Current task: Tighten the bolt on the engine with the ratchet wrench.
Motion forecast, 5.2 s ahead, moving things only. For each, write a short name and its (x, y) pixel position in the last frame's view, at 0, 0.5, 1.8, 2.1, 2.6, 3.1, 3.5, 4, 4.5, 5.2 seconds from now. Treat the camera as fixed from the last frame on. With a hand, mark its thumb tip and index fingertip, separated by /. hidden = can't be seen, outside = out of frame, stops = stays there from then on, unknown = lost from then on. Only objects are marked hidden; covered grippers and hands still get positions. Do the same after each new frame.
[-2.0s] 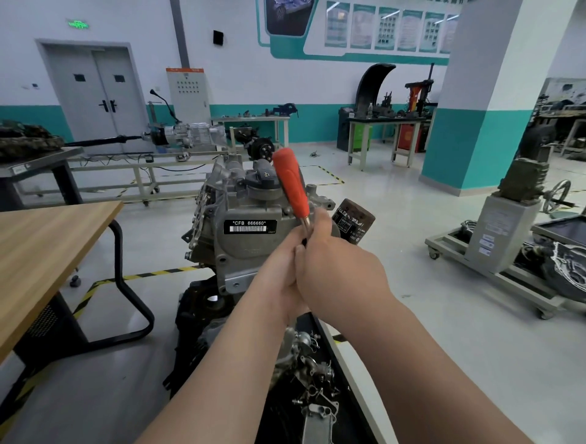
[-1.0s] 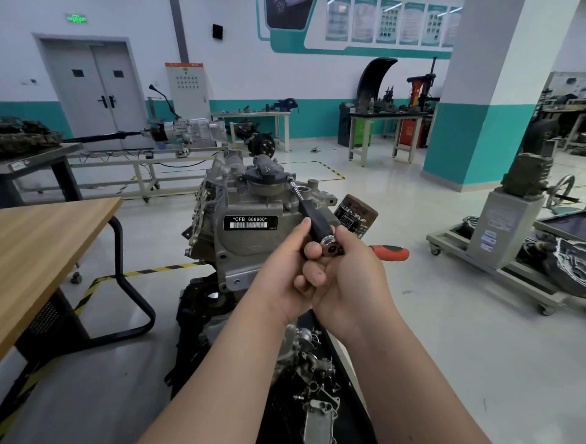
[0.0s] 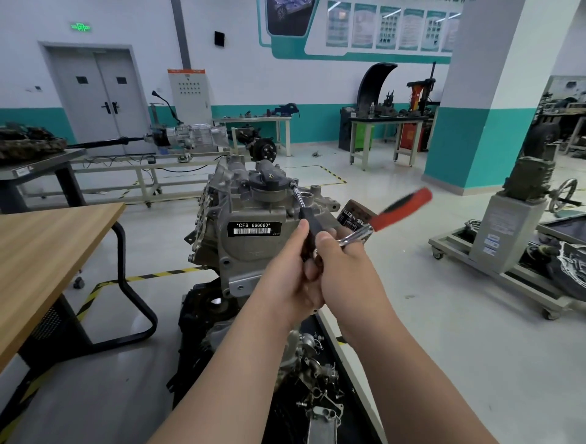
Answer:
red-handled ratchet wrench with black socket extension: (370, 228) (340, 253) (373, 230) (375, 261) (378, 248) (321, 222) (384, 227) (343, 253) (379, 210) (388, 237)
left hand: (311, 218)/(335, 237) (324, 229)/(330, 257) (313, 222)/(321, 245) (314, 226)/(323, 263) (319, 228)/(312, 274) (320, 228)/(340, 248) (318, 228)/(336, 257) (324, 227)/(339, 256) (332, 222)/(343, 237) (327, 229)/(333, 261)
right hand: (320, 232)/(318, 237) (342, 232)/(323, 238) (322, 231)/(313, 248) (333, 234)/(316, 239) (329, 239)/(311, 264) (314, 239)/(334, 202) (336, 229)/(327, 245) (345, 235)/(325, 237) (335, 227)/(344, 229) (344, 227)/(325, 242)

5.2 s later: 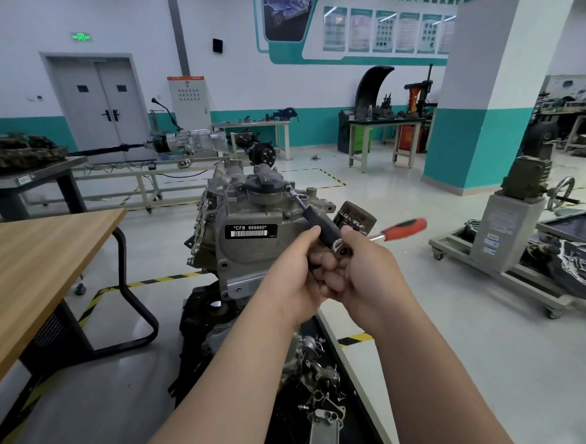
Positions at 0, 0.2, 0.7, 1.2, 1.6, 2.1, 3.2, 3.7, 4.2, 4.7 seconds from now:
red-handled ratchet wrench with black socket extension: (381, 236) (348, 248) (339, 254) (357, 208) (372, 224) (337, 255) (345, 213) (372, 255) (372, 254) (326, 218)
left hand: (321, 230)/(327, 261) (323, 233)/(331, 252) (325, 232)/(324, 266) (324, 226)/(332, 239) (313, 224)/(334, 243) (324, 232)/(335, 251) (315, 227)/(335, 239) (318, 227)/(322, 261) (320, 226)/(312, 269) (317, 229)/(336, 248)
right hand: (338, 228)/(319, 243) (348, 234)/(320, 238) (336, 237)/(317, 242) (323, 232)/(337, 228) (325, 232)/(325, 248) (336, 239)/(320, 235) (312, 233)/(321, 223) (331, 237)/(314, 248) (327, 238)/(314, 258) (305, 235)/(321, 217)

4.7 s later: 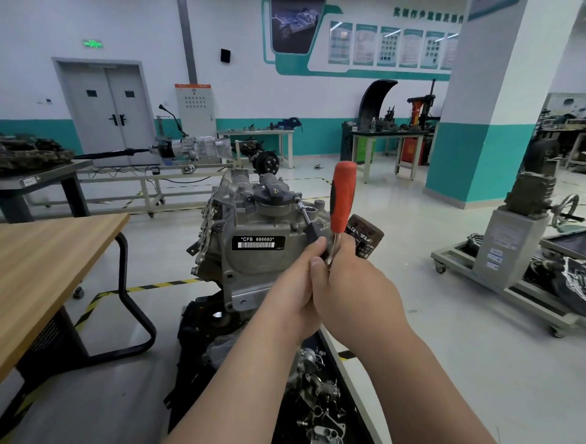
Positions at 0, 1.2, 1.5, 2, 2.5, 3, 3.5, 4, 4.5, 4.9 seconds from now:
red-handled ratchet wrench with black socket extension: (337, 233) (386, 260) (382, 234) (374, 229) (382, 278) (387, 251) (358, 231) (348, 268) (386, 262) (329, 223)
left hand: (326, 244)/(347, 264) (330, 233)/(324, 281) (335, 237)/(352, 249) (330, 231)/(352, 247) (324, 233)/(344, 253) (327, 239)/(327, 273) (324, 233)/(349, 253) (321, 234)/(338, 263) (325, 236)/(317, 280) (325, 234)/(344, 253)
right hand: (315, 250)/(331, 232) (344, 241)/(321, 251) (338, 248)/(338, 246) (332, 243)/(333, 237) (344, 249)/(320, 241) (339, 248)/(327, 265) (323, 249)/(335, 233) (345, 244)/(325, 241) (341, 251)/(318, 267) (319, 244)/(336, 213)

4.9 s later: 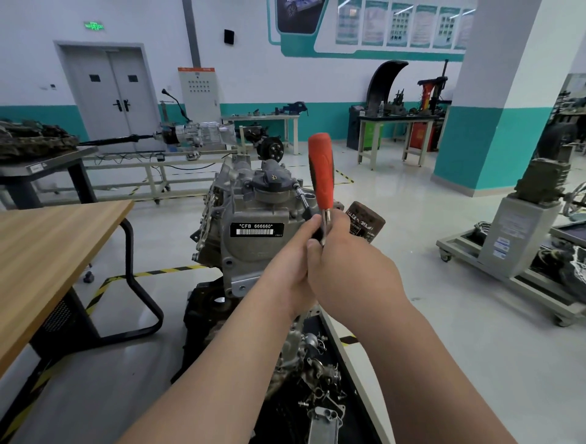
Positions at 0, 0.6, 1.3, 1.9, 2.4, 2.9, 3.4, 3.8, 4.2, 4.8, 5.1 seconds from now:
red-handled ratchet wrench with black socket extension: (326, 211) (374, 267) (385, 219) (386, 224) (386, 265) (368, 209) (379, 228) (346, 259) (380, 257) (319, 217) (375, 222)
left hand: (323, 221)/(341, 241) (317, 220)/(344, 239) (327, 215)/(344, 244) (319, 222)/(325, 250) (325, 224)/(331, 264) (334, 223)/(342, 233) (317, 216)/(349, 234) (325, 223)/(341, 243) (324, 224)/(328, 248) (323, 215)/(339, 239) (317, 225)/(341, 241)
right hand: (316, 231)/(334, 201) (337, 236)/(322, 224) (336, 226)/(332, 242) (339, 230)/(329, 248) (340, 237)/(322, 243) (332, 229)/(340, 226) (329, 233)/(322, 245) (344, 238)/(323, 232) (340, 236)/(315, 236) (315, 237)/(332, 196) (329, 233)/(328, 235)

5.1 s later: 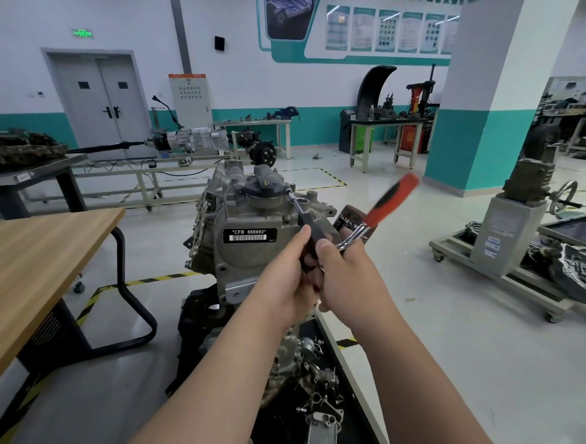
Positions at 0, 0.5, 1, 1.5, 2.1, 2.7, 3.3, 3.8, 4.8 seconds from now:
red-handled ratchet wrench with black socket extension: (366, 224) (366, 273) (363, 233) (369, 242) (367, 249) (364, 229) (366, 262) (344, 217) (364, 270)
left hand: (310, 229)/(334, 244) (310, 230)/(316, 262) (314, 224)/(325, 260) (307, 226)/(315, 259) (309, 230)/(310, 268) (308, 220)/(330, 245) (307, 225)/(330, 242) (322, 226)/(332, 240) (303, 229)/(329, 243)
right hand: (321, 236)/(321, 239) (325, 242)/(302, 249) (314, 241)/(319, 244) (322, 236)/(306, 258) (318, 239)/(301, 262) (316, 234)/(312, 245) (323, 241)/(304, 244) (317, 237)/(339, 213) (328, 241)/(307, 229)

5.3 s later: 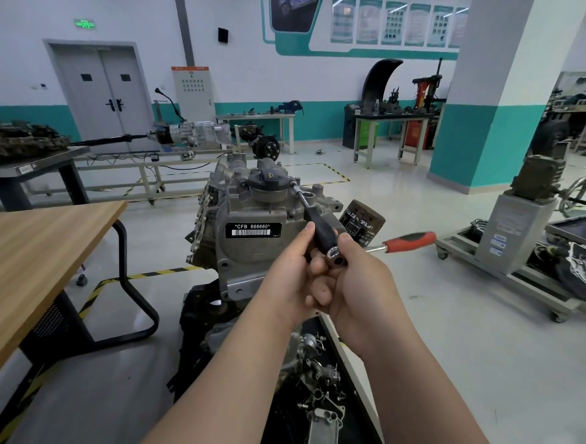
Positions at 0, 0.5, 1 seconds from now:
red-handled ratchet wrench with black socket extension: (384, 247) (343, 206) (377, 249)
left hand: (313, 225)/(322, 251) (317, 222)/(340, 227) (315, 220)/(333, 248)
right hand: (335, 233)/(307, 246) (315, 230)/(325, 212) (326, 236)/(303, 265)

